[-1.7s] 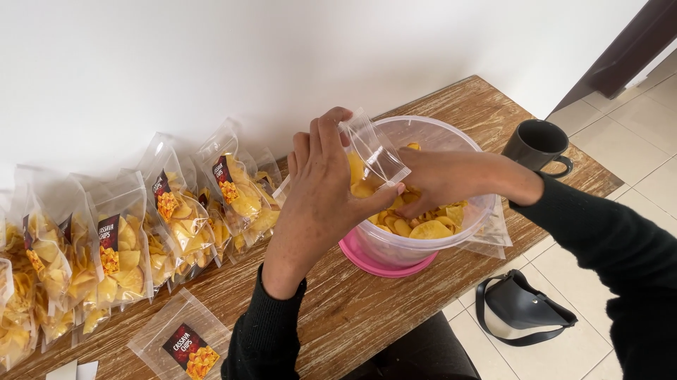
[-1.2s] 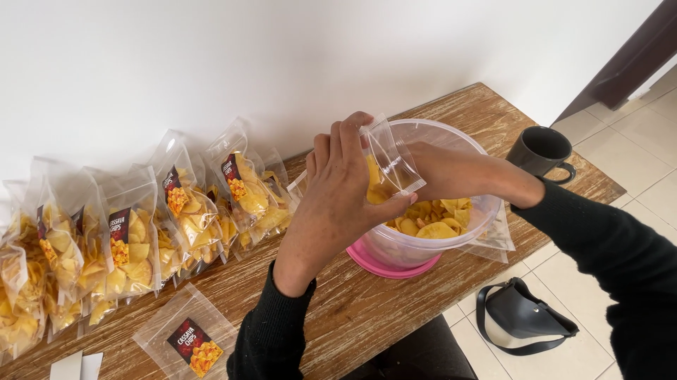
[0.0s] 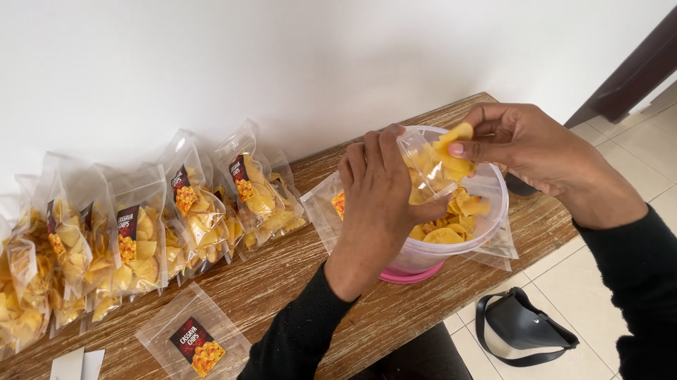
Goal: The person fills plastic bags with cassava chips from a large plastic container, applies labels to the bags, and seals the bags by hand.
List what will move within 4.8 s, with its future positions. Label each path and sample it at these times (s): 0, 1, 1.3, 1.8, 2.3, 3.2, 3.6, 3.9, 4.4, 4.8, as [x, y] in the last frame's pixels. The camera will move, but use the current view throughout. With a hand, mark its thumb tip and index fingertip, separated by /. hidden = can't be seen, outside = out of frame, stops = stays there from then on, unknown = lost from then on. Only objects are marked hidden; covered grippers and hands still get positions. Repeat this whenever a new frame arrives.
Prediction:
clear zip bag with cassava chips label: [381, 188] [381, 189] [376, 185] [377, 189] [362, 175] [369, 179] [376, 180] [376, 178] [385, 182] [375, 182]
handful of yellow cassava chips: [454, 151] [418, 166] hidden hidden hidden hidden hidden hidden hidden hidden
handful of yellow cassava chips: hidden hidden hidden hidden [426, 172] [456, 140] [443, 117] [417, 136] [423, 171] hidden
left hand: [448, 210]/[400, 136] [452, 205]/[410, 136] [431, 205]/[408, 142] [433, 232]/[425, 142] [414, 186]/[381, 124] [408, 203]/[382, 124] [421, 204]/[400, 124] [430, 196]/[397, 118] [440, 213]/[420, 124] [417, 216]/[412, 136]
right hand: [454, 152]/[455, 146] [433, 166]/[426, 162] [457, 195]/[407, 168] [449, 196]/[411, 196] [425, 202]/[413, 151] [461, 137]/[445, 123] [462, 115]/[460, 107] [436, 160]/[425, 143] [438, 160]/[431, 145] [438, 188]/[396, 184]

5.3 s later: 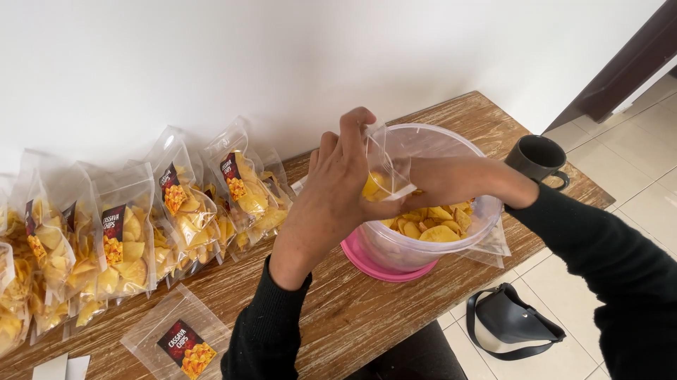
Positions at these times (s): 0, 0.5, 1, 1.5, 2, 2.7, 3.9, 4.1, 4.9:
clear zip bag with cassava chips label: [365, 177] [367, 172] [377, 173] [379, 175] [383, 165] [378, 164] [324, 311] [322, 326] [324, 357]
handful of yellow cassava chips: hidden [453, 116] [417, 142] [406, 155] [430, 104] [389, 160] hidden hidden hidden
left hand: [411, 209]/[380, 132] [416, 195]/[370, 123] [429, 185]/[375, 125] [437, 193]/[381, 122] [447, 184]/[382, 105] [438, 170]/[365, 99] [261, 350]/[232, 283] [279, 357]/[256, 298] [299, 356]/[295, 339]
right hand: [413, 191]/[392, 161] [454, 116]/[448, 94] [388, 133]/[392, 131] [397, 145]/[385, 126] [420, 107]/[430, 76] [424, 176]/[373, 154] [367, 313]/[359, 312] [372, 317]/[352, 312] [353, 372]/[355, 353]

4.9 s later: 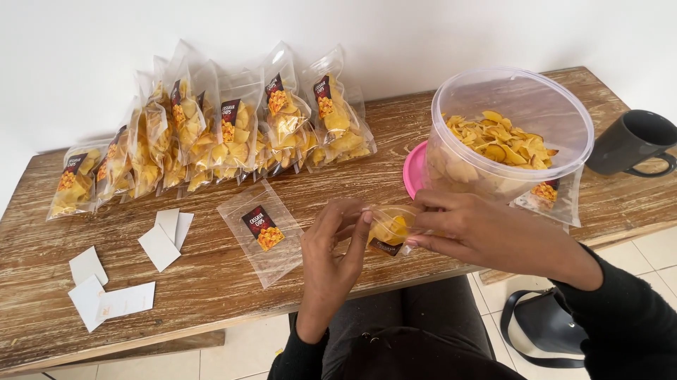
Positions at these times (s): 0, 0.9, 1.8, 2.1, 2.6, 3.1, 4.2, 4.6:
clear zip bag with cassava chips label: [388, 230] [380, 245] [380, 254] [362, 225] [321, 75] [314, 98] stops
clear zip bag with cassava chips label: [261, 231] [261, 231] [261, 231] [261, 231] [261, 231] [261, 231] [470, 223] [517, 163]
left hand: [370, 218]/[368, 208] [392, 236]/[375, 223] [360, 236]/[360, 234] [325, 203]/[335, 207] [307, 135]/[309, 104] [268, 190]/[249, 155] [451, 220]/[444, 183] [513, 232]/[540, 207]
right hand: [412, 244]/[413, 238] [403, 223]/[399, 221] [398, 222]/[391, 225] [375, 231]/[369, 194] [311, 82]/[334, 45] [327, 91]/[321, 73] [496, 234]/[486, 220] [533, 238]/[531, 218]

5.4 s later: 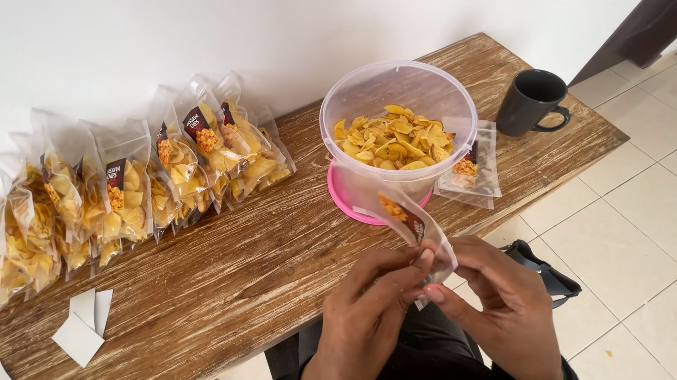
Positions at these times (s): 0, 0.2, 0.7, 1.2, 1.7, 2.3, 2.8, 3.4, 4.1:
clear zip bag with cassava chips label: [402, 218] [397, 220] [423, 218] [363, 221] [326, 209] [295, 185] [288, 49] [285, 97] [317, 103]
handful of yellow cassava chips: hidden hidden hidden hidden hidden hidden hidden [398, 85] [387, 58]
left hand: [418, 283]/[430, 262] [425, 286]/[428, 261] [433, 291]/[425, 261] [391, 280]/[376, 292] [362, 253]/[356, 264] [374, 254]/[376, 142] [378, 109]/[321, 34] [370, 116]/[339, 71] [406, 113]/[353, 57]
right hand: [431, 293]/[432, 257] [435, 293]/[428, 261] [428, 289]/[423, 284] [407, 299]/[405, 285] [392, 285]/[364, 263] [385, 238]/[337, 231] [395, 156]/[368, 138] [403, 84]/[395, 84] [405, 55]/[385, 42]

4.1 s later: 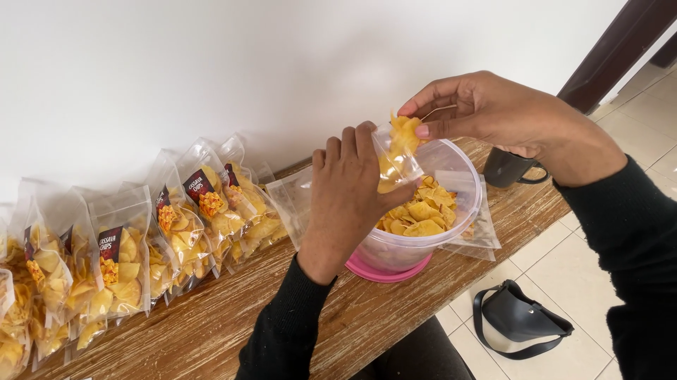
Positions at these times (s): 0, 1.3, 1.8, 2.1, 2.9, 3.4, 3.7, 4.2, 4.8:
clear zip bag with cassava chips label: [347, 185] [367, 181] [362, 175] [340, 168] [326, 183] [339, 192] [343, 189] [332, 163] [329, 193]
handful of yellow cassava chips: hidden hidden hidden hidden hidden [391, 138] [402, 150] hidden hidden
left hand: [420, 183]/[369, 134] [432, 189]/[397, 123] [420, 183]/[393, 114] [396, 172]/[361, 113] [388, 187]/[353, 129] [409, 190]/[366, 129] [407, 183]/[374, 128] [380, 162]/[346, 122] [391, 196]/[357, 151]
right hand: [422, 136]/[400, 122] [439, 116]/[427, 112] [432, 86]/[425, 92] [419, 86]/[411, 98] [389, 197]/[416, 182] [393, 135]/[380, 137] [420, 146]/[389, 124] [399, 156]/[385, 143] [395, 234]/[402, 219]

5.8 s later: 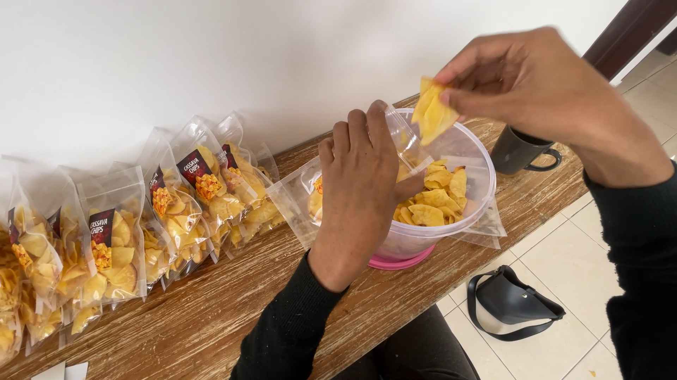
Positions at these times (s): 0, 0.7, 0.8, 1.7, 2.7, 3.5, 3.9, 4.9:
clear zip bag with cassava chips label: [347, 177] [343, 178] [334, 180] [344, 178] [344, 165] [327, 179] [332, 180] [336, 188]
handful of yellow cassava chips: hidden hidden hidden hidden hidden hidden [415, 140] [433, 123]
left hand: [423, 184]/[378, 110] [415, 179]/[370, 116] [406, 188]/[364, 130] [416, 175]/[368, 114] [403, 175]/[379, 110] [387, 184]/[351, 136] [397, 186]/[361, 117] [423, 190]/[386, 118]
right hand: [444, 103]/[434, 91] [426, 109]/[400, 111] [409, 150]/[398, 132] [413, 116]/[379, 107] [401, 150]/[379, 172] [398, 207]/[405, 192] [427, 165]/[408, 153] [444, 146]/[416, 145]

